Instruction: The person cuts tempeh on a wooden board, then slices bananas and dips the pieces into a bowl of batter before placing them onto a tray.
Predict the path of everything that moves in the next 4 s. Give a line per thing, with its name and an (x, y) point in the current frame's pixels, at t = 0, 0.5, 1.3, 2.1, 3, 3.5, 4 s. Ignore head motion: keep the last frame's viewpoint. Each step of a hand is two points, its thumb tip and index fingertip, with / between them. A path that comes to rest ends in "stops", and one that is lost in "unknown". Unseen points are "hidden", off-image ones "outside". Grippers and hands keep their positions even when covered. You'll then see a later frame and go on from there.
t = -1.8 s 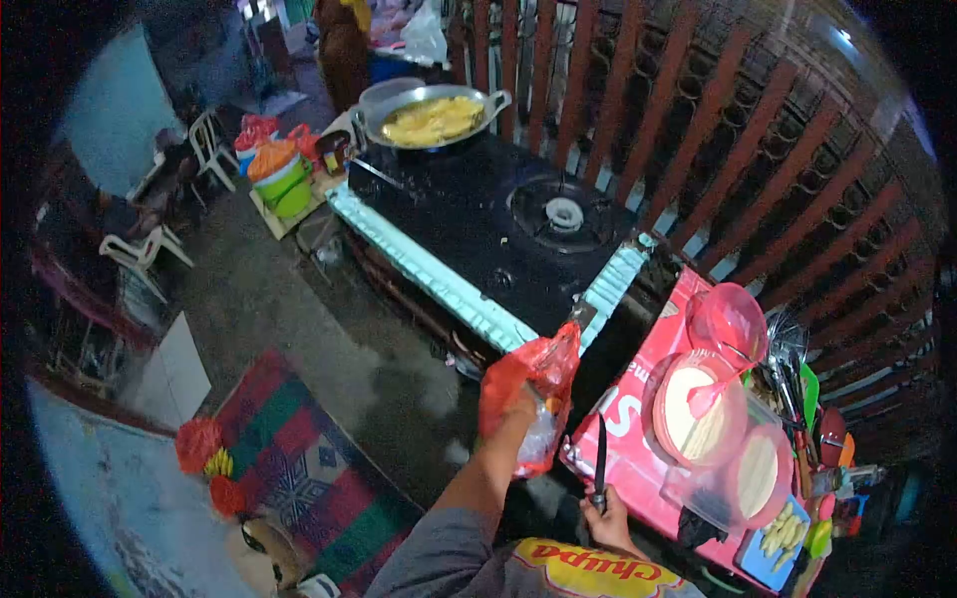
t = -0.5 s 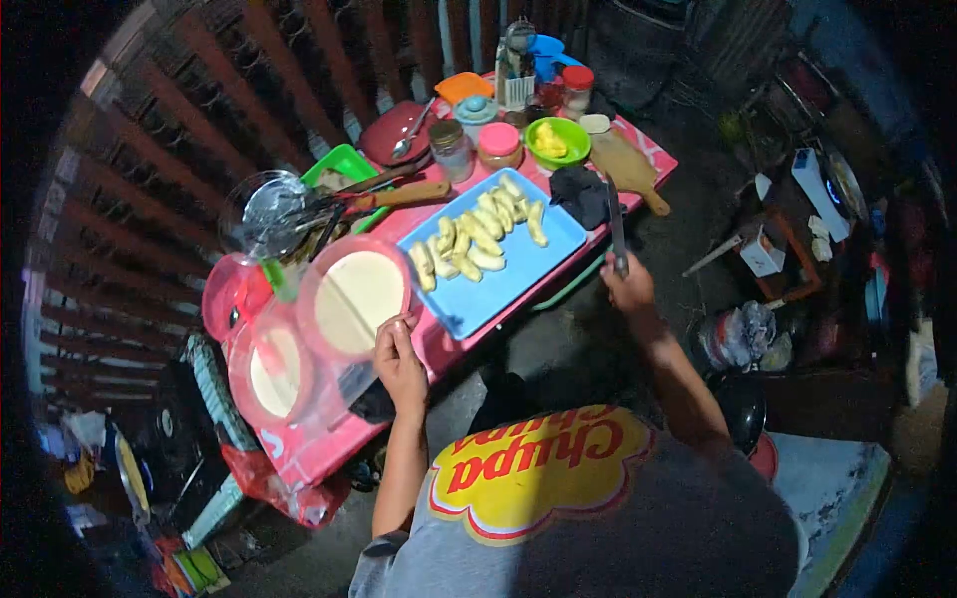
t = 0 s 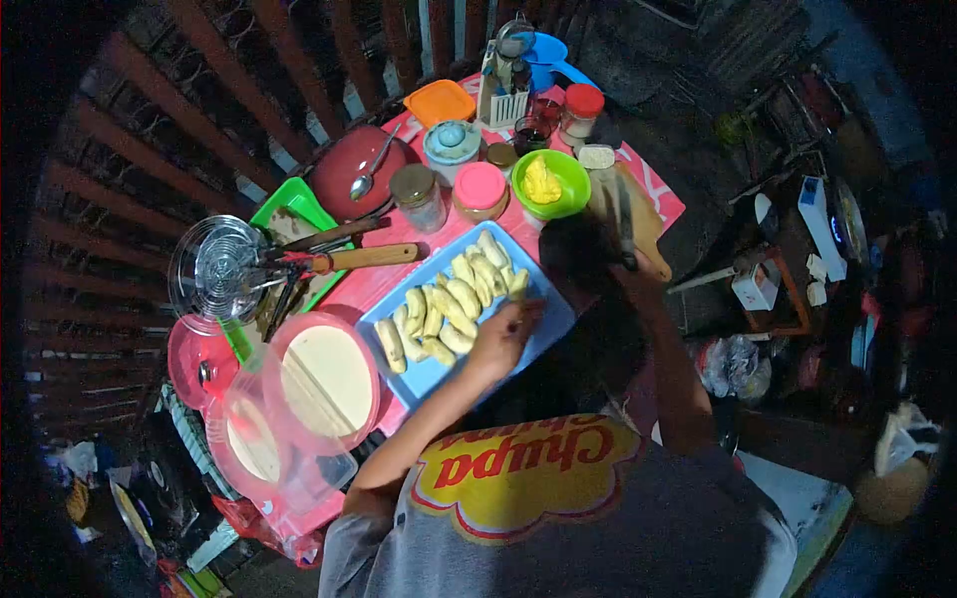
kitchen knife with wooden handle: (627, 232) (606, 238) (627, 196) (468, 221) (472, 275) (322, 417) (299, 482)
short pale peeled banana: hidden hidden hidden hidden (441, 323) (326, 467) (275, 490)
left hand: (533, 320)/(537, 303) (600, 244)/(589, 245) (627, 263)/(596, 231) (425, 394)/(424, 389) (460, 335)/(420, 316) (320, 462)/(298, 442) (248, 497)/(247, 480)
right hand: (612, 268)/(616, 247) (630, 285)/(620, 271) (650, 240)/(647, 225) (473, 248)/(482, 218) (467, 320)/(450, 299) (336, 444)/(327, 429) (324, 501)/(310, 479)

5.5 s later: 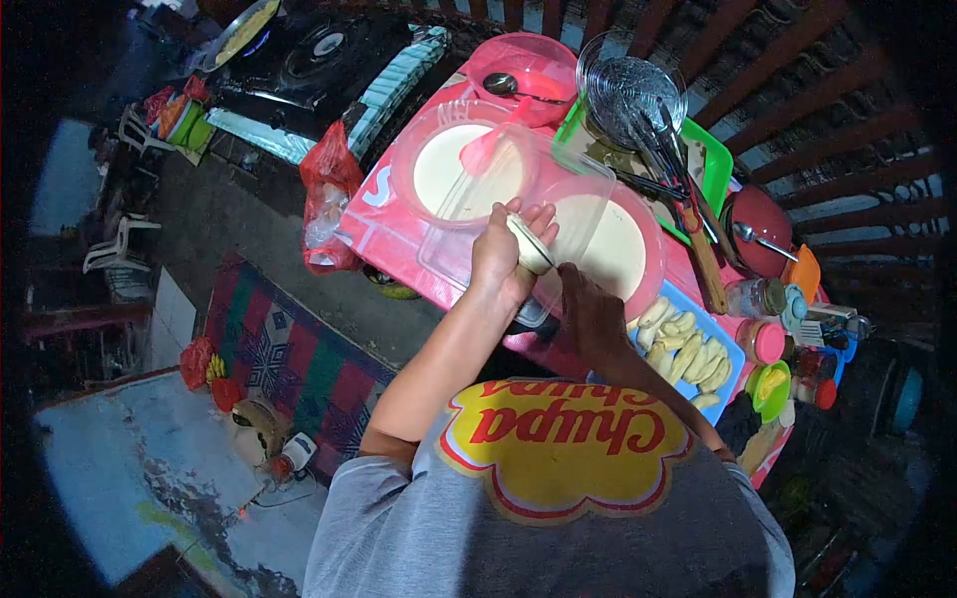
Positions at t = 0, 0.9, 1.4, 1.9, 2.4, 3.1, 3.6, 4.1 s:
kitchen knife with wooden handle: (549, 260) (551, 262) (535, 256) (528, 253) (540, 256) (544, 264) (529, 264) (522, 256)
short pale peeled banana: (528, 244) (499, 219) (505, 221) (511, 233) (524, 240) (501, 218) (497, 223) (502, 233)
left hand: (497, 205)/(519, 201) (459, 189)/(486, 181) (465, 184)/(490, 180) (470, 200)/(500, 194) (483, 206)/(513, 200) (457, 188)/(485, 178) (450, 189)/(481, 182) (456, 200)/(489, 193)
right hand: (530, 342)/(565, 272) (570, 295)/(570, 278) (554, 286)/(552, 270) (542, 286)/(541, 265) (525, 320)/(548, 253) (562, 290)/(559, 277) (546, 294)/(545, 280) (538, 283)/(535, 263)

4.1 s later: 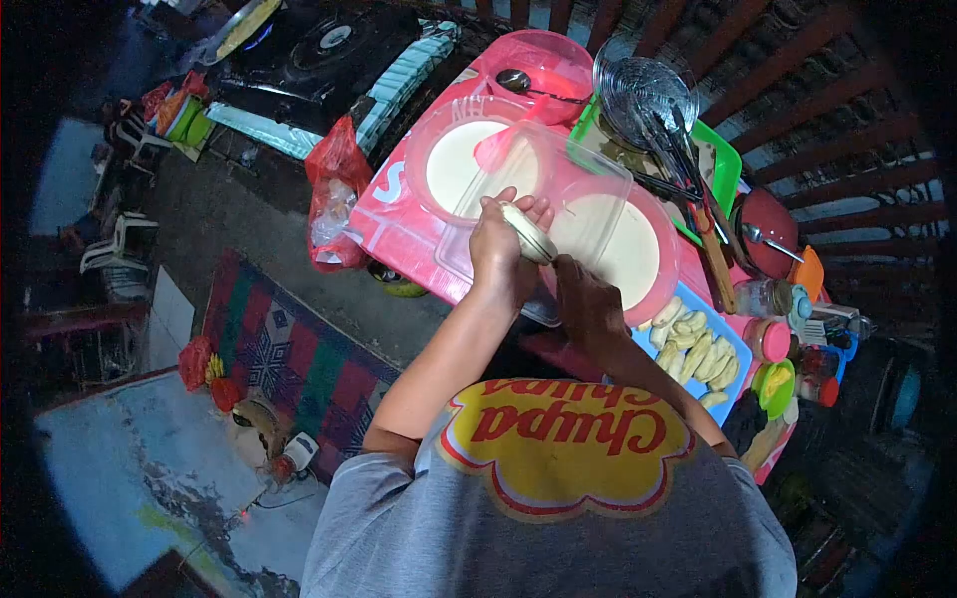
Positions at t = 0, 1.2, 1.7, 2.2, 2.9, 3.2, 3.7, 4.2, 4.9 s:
kitchen knife with wooden handle: (549, 257) (560, 269) (546, 271) (544, 265) (557, 267) (563, 269) (587, 253) (671, 267) (667, 278)
short pale peeled banana: (528, 233) (504, 223) (512, 227) (528, 237) (541, 242) (545, 244) (560, 237) (611, 258) (622, 240)
left hand: (482, 199)/(514, 192) (459, 197)/(487, 181) (465, 198)/(496, 186) (480, 206)/(512, 197) (501, 211)/(529, 201) (509, 214)/(532, 202) (553, 230)/(572, 230) (615, 281)/(620, 243) (622, 239)/(608, 209)
right hand: (565, 285)/(563, 264) (580, 304)/(582, 293) (563, 297)/(563, 284) (561, 290)/(564, 279) (562, 284)/(563, 268) (566, 276)/(564, 259) (596, 273)/(600, 250) (650, 267)/(646, 257) (649, 263)/(638, 268)

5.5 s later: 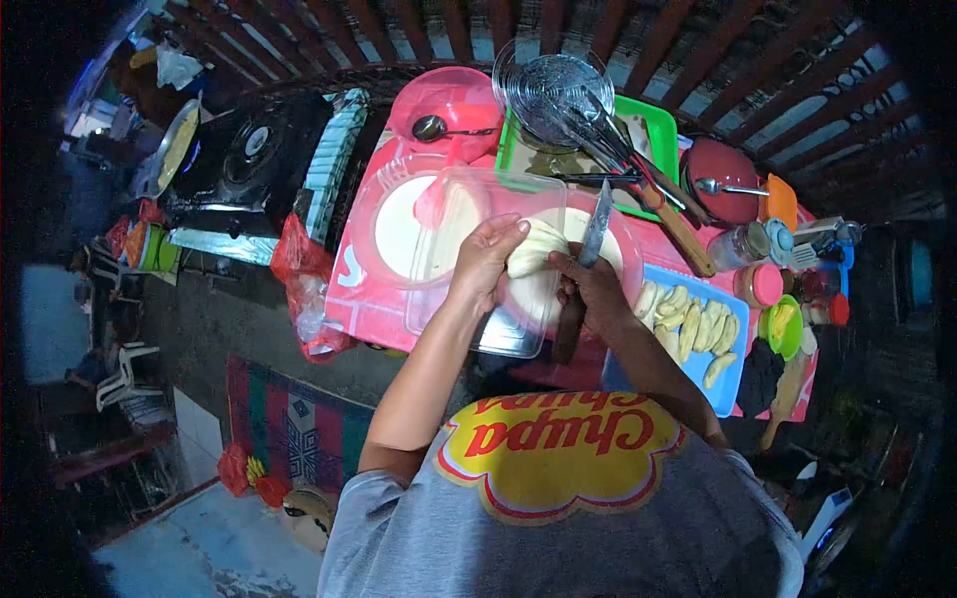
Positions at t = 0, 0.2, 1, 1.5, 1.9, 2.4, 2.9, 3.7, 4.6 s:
kitchen knife with wooden handle: (586, 260) (587, 250) (573, 211) (732, 356) (746, 366) (736, 340) (619, 326) (566, 295) (562, 295)
short pale peeled banana: (535, 248) (537, 239) (538, 210) stops
long yellowish peeled banana: hidden hidden hidden hidden (726, 337) (697, 324) (585, 287) (541, 273) (546, 274)
left hand: (525, 226)/(521, 220) (526, 223)/(521, 212) (521, 219)/(529, 198) (623, 256)/(629, 238) (715, 348)/(717, 343) (694, 291)/(700, 276) (560, 250)/(575, 236) (513, 236)/(526, 223) (514, 236)/(532, 231)
right hand: (554, 258)/(557, 255) (554, 244)/(559, 246) (546, 211)/(571, 191) (717, 365)/(730, 360) (732, 373)/(752, 366) (723, 362)/(728, 339) (628, 351)/(630, 339) (579, 319)/(575, 307) (561, 301)/(557, 286)

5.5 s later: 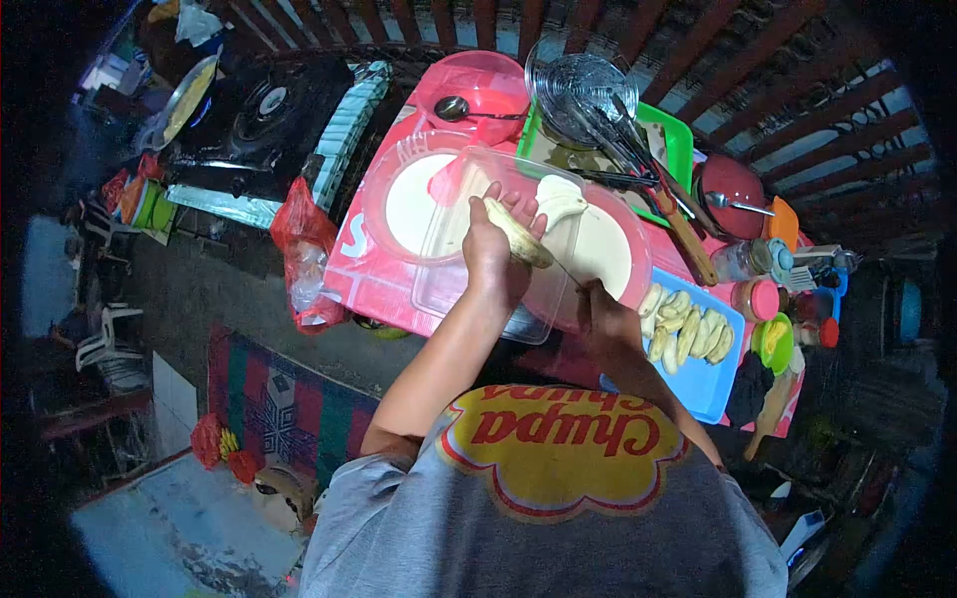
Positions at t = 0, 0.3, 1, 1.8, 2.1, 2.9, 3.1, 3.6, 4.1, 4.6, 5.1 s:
kitchen knife with wooden handle: (570, 275) (560, 277) (553, 272) (554, 265) (554, 264) (551, 262) (549, 259) (543, 264) (540, 262) stops
long yellowish peeled banana: (519, 233) (518, 236) (521, 238) (533, 240) (534, 242) (529, 242) (526, 240) (498, 219) (505, 223) (509, 226) (520, 236)
left hand: (473, 199)/(498, 185) (471, 200)/(499, 186) (476, 201)/(503, 191) (494, 203)/(518, 193) (494, 206)/(519, 196) (487, 204)/(517, 198) (484, 203)/(511, 194) (442, 187)/(472, 172) (454, 191)/(483, 178) (463, 193)/(491, 182) (475, 204)/(500, 194)
right hand: (586, 303)/(584, 295) (575, 297)/(572, 287) (567, 300)/(566, 287) (559, 281)/(562, 271) (556, 277)/(557, 265) (543, 265)/(544, 251) (542, 264)/(544, 253) (561, 288)/(563, 277) (557, 285)/(558, 270) (551, 283)/(554, 269) (543, 271)/(548, 257)

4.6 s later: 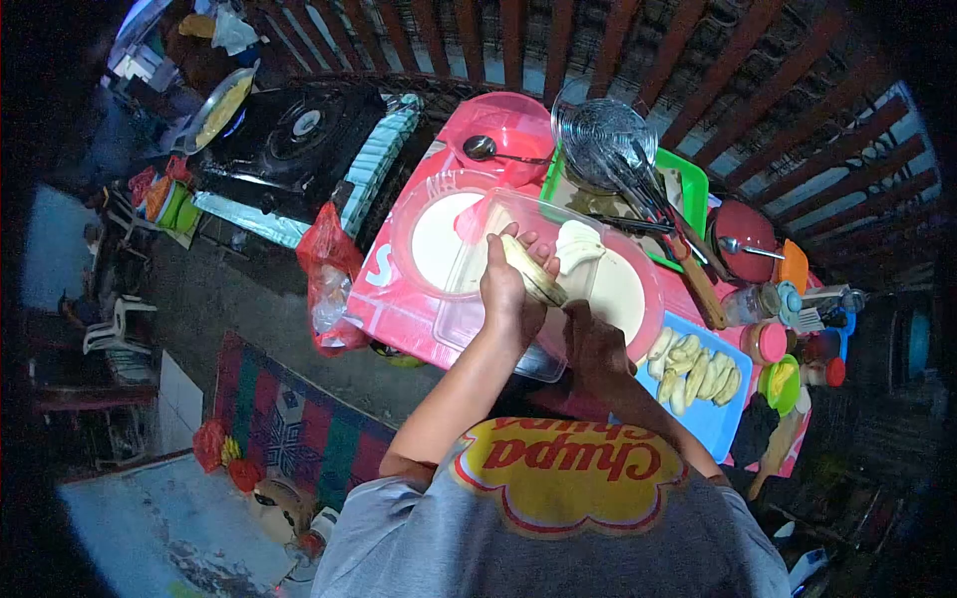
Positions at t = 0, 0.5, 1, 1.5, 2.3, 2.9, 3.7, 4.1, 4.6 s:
kitchen knife with wooden handle: (555, 302) (559, 299) (565, 298) (600, 284) (651, 332) (621, 326) (601, 295) (576, 298) (615, 321)
long yellowish peeled banana: (532, 269) (542, 278) (547, 281) (569, 280) (605, 305) (573, 305) (556, 291) (558, 293) (570, 299)
left hand: (491, 236)/(517, 227) (501, 246)/(525, 238) (507, 247)/(533, 240) (583, 274)/(581, 255) (588, 296)/(588, 281) (552, 290)/(555, 280) (544, 299)/(539, 278) (539, 320)/(542, 295) (549, 325)/(553, 297)
right hand: (568, 325)/(572, 312) (561, 313)/(566, 300) (556, 304)/(558, 291) (607, 290)/(608, 272) (630, 327)/(623, 327) (597, 323)/(594, 319) (577, 297)/(581, 293) (580, 309)/(577, 296) (617, 347)/(623, 328)

